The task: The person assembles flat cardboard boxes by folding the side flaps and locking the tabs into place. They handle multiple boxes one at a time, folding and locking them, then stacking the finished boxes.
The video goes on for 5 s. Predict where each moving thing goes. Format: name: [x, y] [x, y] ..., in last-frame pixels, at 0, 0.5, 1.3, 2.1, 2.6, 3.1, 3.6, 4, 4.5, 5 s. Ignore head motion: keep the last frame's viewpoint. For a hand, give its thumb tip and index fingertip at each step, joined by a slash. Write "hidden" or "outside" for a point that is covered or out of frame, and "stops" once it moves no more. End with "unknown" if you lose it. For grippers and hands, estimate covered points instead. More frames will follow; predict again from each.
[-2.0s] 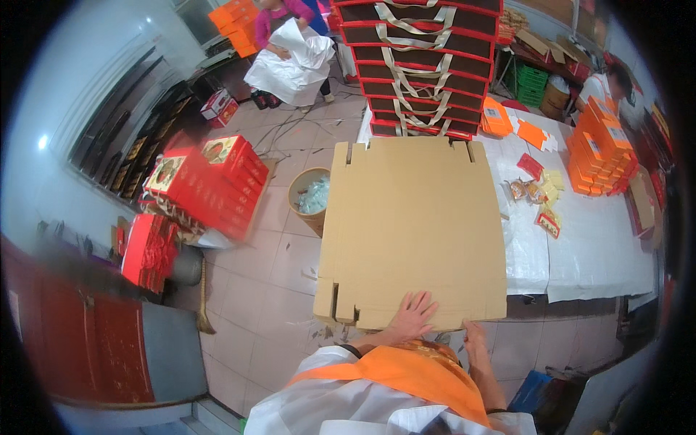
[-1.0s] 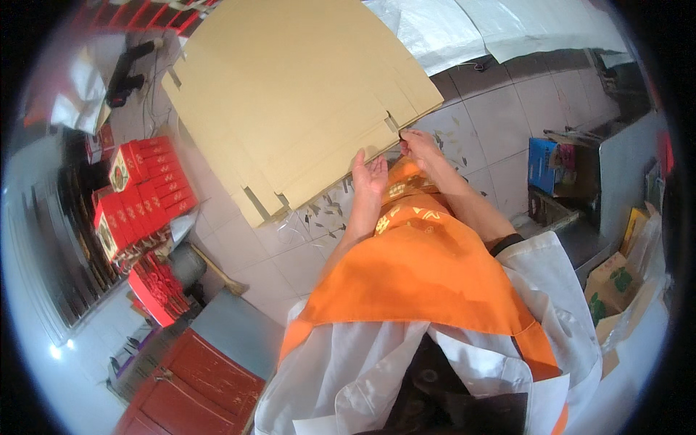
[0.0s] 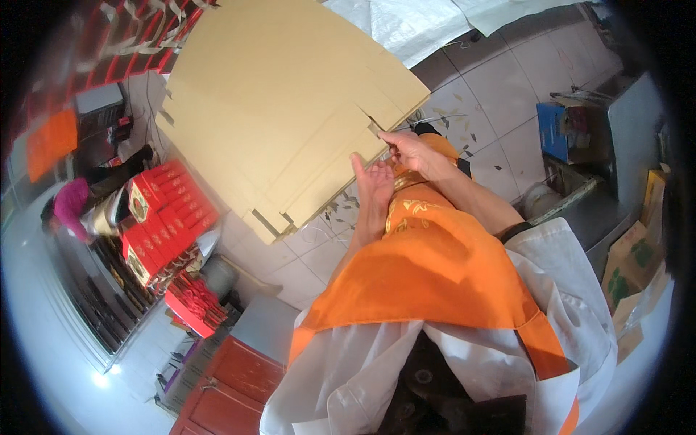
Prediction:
left hand: [352, 155]/[374, 158] [345, 158]/[369, 158] [347, 154]/[371, 153] [345, 152]/[366, 151] [346, 151]/[368, 152] [374, 151]/[395, 156] [375, 121]/[401, 116] [378, 119]/[399, 119] [373, 119]/[398, 123] [369, 118]/[394, 121]
right hand: [380, 131]/[385, 140] [382, 132]/[373, 137] [418, 139]/[421, 138] [413, 149]/[414, 141] [387, 122]/[379, 113] [403, 105]/[408, 112] [410, 104]/[409, 105] [411, 103]/[414, 105] [403, 110]/[400, 113] [401, 110]/[402, 109]

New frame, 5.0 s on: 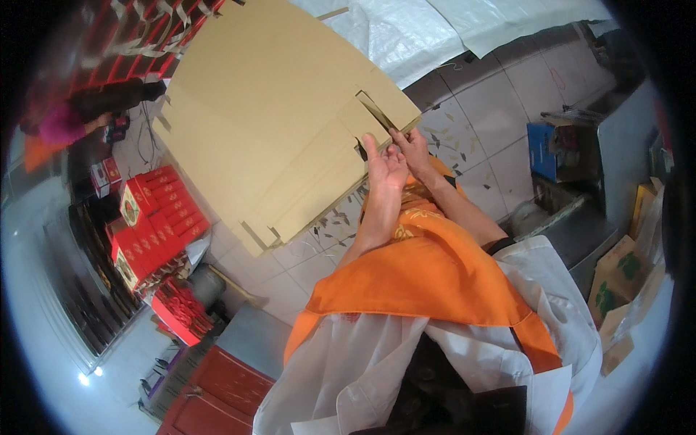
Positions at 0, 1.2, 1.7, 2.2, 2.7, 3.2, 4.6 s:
stack of flat brown cardboard box blanks: [280, 120] [256, 124] [255, 123] [252, 125] [257, 131] [272, 134] [295, 134]
left hand: [360, 136]/[385, 140] [387, 126]/[406, 130] [397, 125]/[412, 132] [391, 113]/[405, 115] [396, 120]/[405, 124] [382, 128]/[386, 136] [395, 125]/[389, 131]
right hand: [392, 130]/[393, 128] [397, 129]/[394, 132] [400, 126]/[396, 130] [407, 123]/[405, 122] [398, 111]/[395, 120] stops

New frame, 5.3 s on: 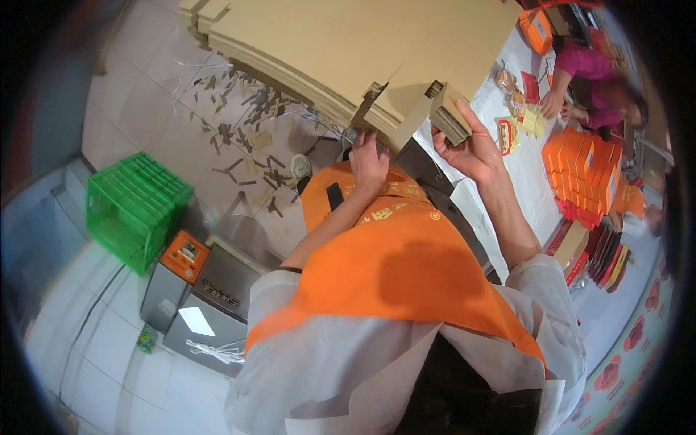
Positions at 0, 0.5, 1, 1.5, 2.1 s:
stack of flat brown cardboard box blanks: [375, 30] [381, 30] [385, 38] [394, 36] [402, 38]
left hand: [383, 149]/[370, 132] [388, 133]/[379, 125] [394, 135]/[387, 130] [398, 108]/[394, 110] [361, 164]/[349, 164]
right hand: [462, 103]/[444, 104] [458, 98]/[441, 98] [446, 92]/[431, 96] [437, 88]/[421, 95] [437, 89]/[422, 96]

